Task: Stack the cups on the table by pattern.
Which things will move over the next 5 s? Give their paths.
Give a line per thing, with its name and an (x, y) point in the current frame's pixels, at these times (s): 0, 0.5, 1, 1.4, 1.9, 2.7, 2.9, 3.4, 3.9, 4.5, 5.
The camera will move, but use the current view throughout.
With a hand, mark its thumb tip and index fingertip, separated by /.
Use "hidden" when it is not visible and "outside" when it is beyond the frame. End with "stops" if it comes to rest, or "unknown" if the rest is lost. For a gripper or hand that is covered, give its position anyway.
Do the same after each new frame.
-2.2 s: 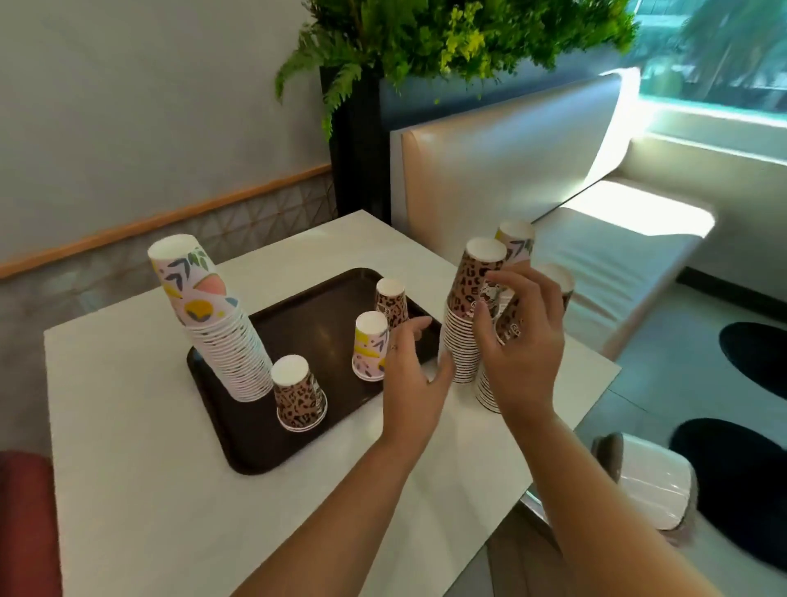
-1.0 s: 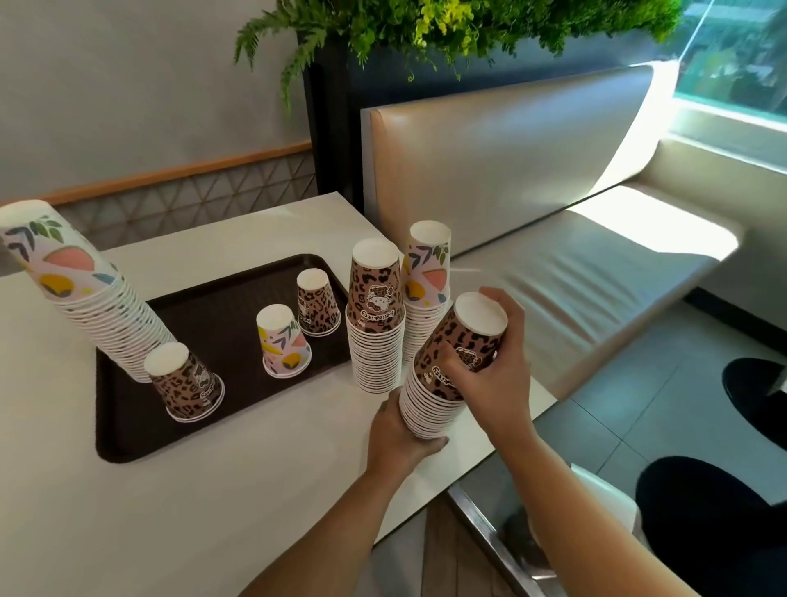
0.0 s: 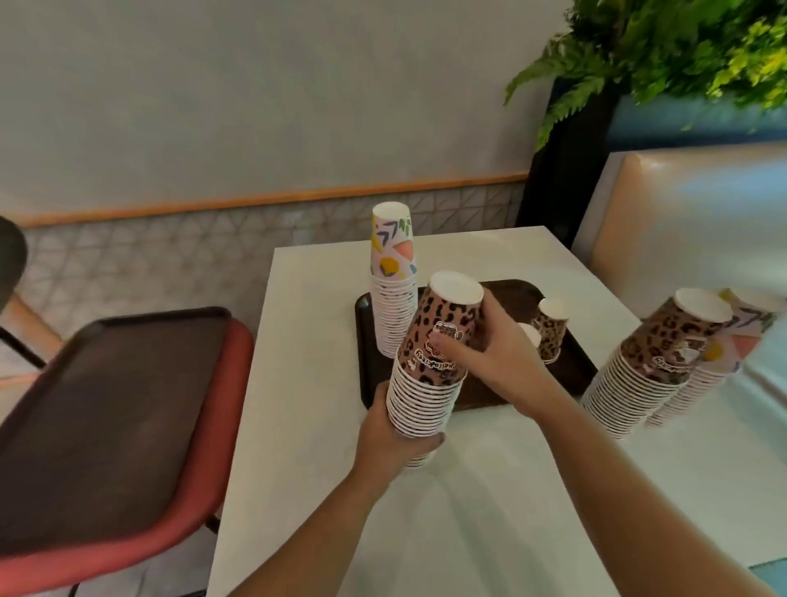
stack of leopard-print paper cups: (432, 366) (393, 348) (378, 354) (376, 350) (388, 347) (381, 353) (379, 352) (384, 343) (380, 357) (380, 350) (386, 337)
left hand: (453, 440)/(411, 380) (415, 428)/(380, 375) (404, 412)/(364, 370) (402, 410)/(360, 367) (408, 411)/(370, 369) (405, 408)/(366, 367) (405, 406)/(364, 365) (410, 399)/(369, 356) (405, 405)/(369, 365) (407, 398)/(366, 358) (414, 387)/(371, 347)
right hand: (428, 339)/(449, 280) (389, 300)/(410, 257) (453, 247)/(472, 237) (424, 336)/(453, 304) (384, 316)/(396, 283) (433, 304)/(461, 279) (419, 336)/(445, 301) (372, 317)/(389, 275) (429, 250)/(447, 236) (415, 316)/(446, 287) (374, 316)/(394, 282)

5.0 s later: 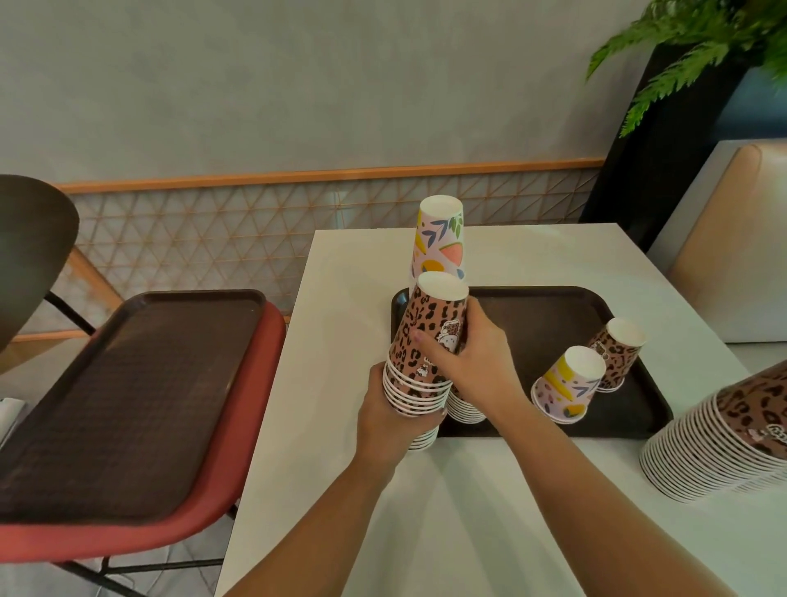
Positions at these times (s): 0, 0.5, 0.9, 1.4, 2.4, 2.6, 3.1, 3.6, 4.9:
stack of leopard-print paper cups: (424, 357) (416, 367) (418, 365) (423, 358) (419, 364) (417, 362) (421, 385) (419, 370) (422, 364)
right hand: (413, 332)/(439, 292) (488, 271)/(525, 248) (453, 320)/(495, 277) (414, 339)/(443, 292) (442, 328)/(481, 276) (398, 357)/(433, 295) (438, 302)/(471, 272) (464, 319)/(513, 278) (503, 252)/(572, 196)

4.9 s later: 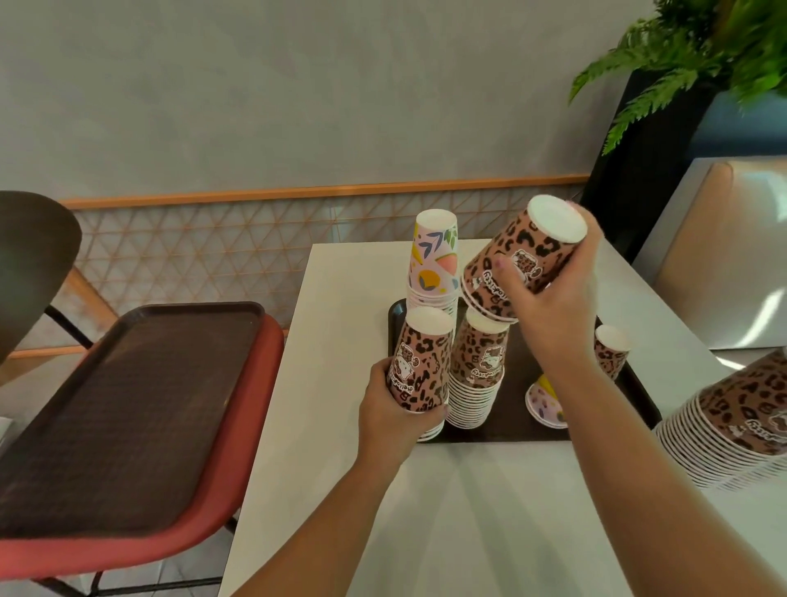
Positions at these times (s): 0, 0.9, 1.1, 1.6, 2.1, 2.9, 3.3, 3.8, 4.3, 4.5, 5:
stack of leopard-print paper cups: (421, 369) (430, 354) (433, 359) (426, 368) (424, 358) (423, 352) (407, 354) (463, 236) (490, 314) (492, 316) (487, 335)
left hand: (449, 413)/(407, 359) (462, 404)/(411, 339) (462, 411)/(411, 343) (455, 411)/(407, 353) (453, 402)/(408, 347) (453, 409)/(404, 343) (438, 392)/(396, 344) (502, 287)/(453, 231) (512, 351)/(485, 300) (511, 352)/(485, 303) (524, 374)/(506, 328)
right hand: (496, 260)/(558, 209) (400, 356)/(439, 298) (413, 332)/(456, 280) (484, 282)/(540, 243) (444, 328)/(491, 278) (404, 324)/(450, 267) (479, 270)/(552, 216) (523, 264)/(532, 229) (486, 333)/(507, 297) (487, 335)/(510, 301) (582, 373)/(590, 348)

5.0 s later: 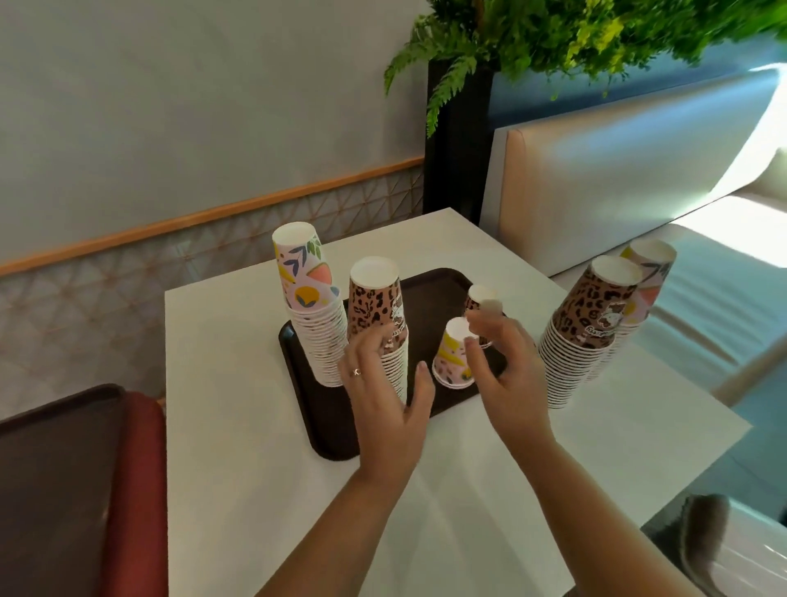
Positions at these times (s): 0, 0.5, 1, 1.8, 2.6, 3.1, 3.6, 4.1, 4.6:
stack of leopard-print paper cups: (582, 330) (582, 330) (585, 326) (560, 349) (493, 338) (495, 328) (464, 344) (468, 336) (482, 327)
left hand: (422, 360)/(394, 323) (587, 353)/(546, 307) (587, 366)/(564, 317) (583, 428)/(526, 374) (520, 400)/(464, 355) (519, 387)/(469, 350) (504, 388)/(456, 352) (508, 378)/(452, 343) (512, 378)/(458, 344)
right hand: (468, 339)/(468, 315) (632, 306)/(648, 279) (572, 342)/(608, 285) (557, 357)/(573, 314) (494, 295)/(492, 248) (501, 238)/(498, 210) (500, 232)/(523, 208) (490, 250)/(492, 224) (476, 258)/(475, 237)

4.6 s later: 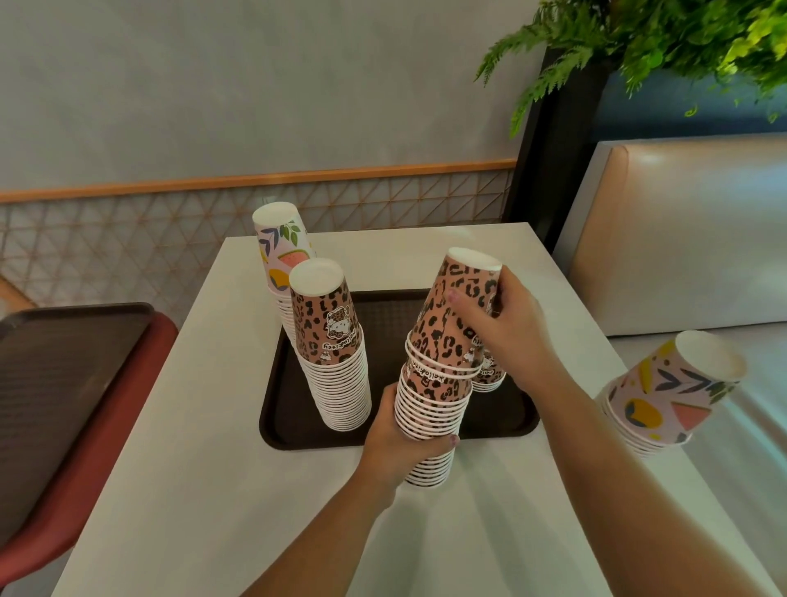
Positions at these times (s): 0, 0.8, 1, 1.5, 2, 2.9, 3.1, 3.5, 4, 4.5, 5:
stack of leopard-print paper cups: (440, 372) (435, 378) (436, 377) (437, 396) (435, 384) (446, 378) (437, 398) (435, 393) (432, 384) (440, 371) (436, 390)
left hand: (460, 441)/(419, 379) (460, 433)/(415, 375) (461, 433)/(418, 373) (464, 437)/(425, 377) (463, 434)/(420, 375) (472, 435)/(429, 374) (467, 438)/(424, 379) (466, 433)/(422, 375) (464, 424)/(420, 368) (467, 420)/(427, 365) (466, 424)/(423, 374)
right hand: (447, 292)/(464, 266) (483, 298)/(524, 269) (461, 290)/(471, 251) (457, 274)/(468, 256) (504, 253)/(544, 230) (444, 311)/(465, 273) (487, 258)/(504, 244) (495, 270)/(538, 237) (440, 318)/(456, 279) (425, 326)/(446, 292) (490, 246)/(535, 217)

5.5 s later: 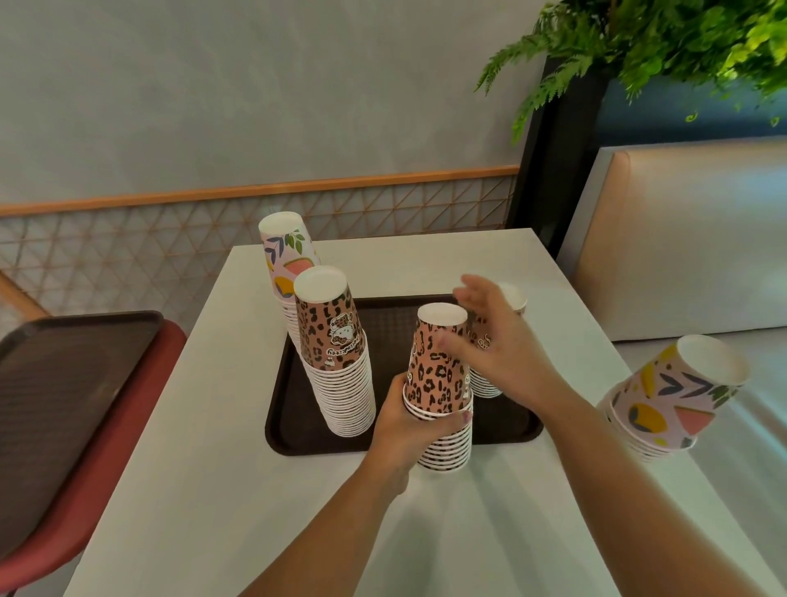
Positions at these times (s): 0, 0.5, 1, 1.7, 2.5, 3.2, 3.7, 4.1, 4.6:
stack of leopard-print paper cups: (439, 385) (446, 394) (440, 390) (446, 382) (444, 392) (443, 375) (451, 403) (451, 387) (457, 337)
left hand: (472, 418)/(428, 369) (476, 433)/(435, 374) (470, 427)/(426, 372) (479, 431)/(440, 362) (476, 437)/(431, 371) (480, 427)/(436, 355) (483, 438)/(440, 369) (476, 437)/(436, 370) (493, 392)/(446, 323)
right hand: (433, 331)/(459, 271) (435, 318)/(463, 279) (490, 270)/(535, 238) (419, 361)/(445, 311) (493, 243)/(548, 212) (416, 364)/(440, 318) (450, 285)/(481, 256) (509, 204)/(573, 177) (496, 250)/(521, 211)

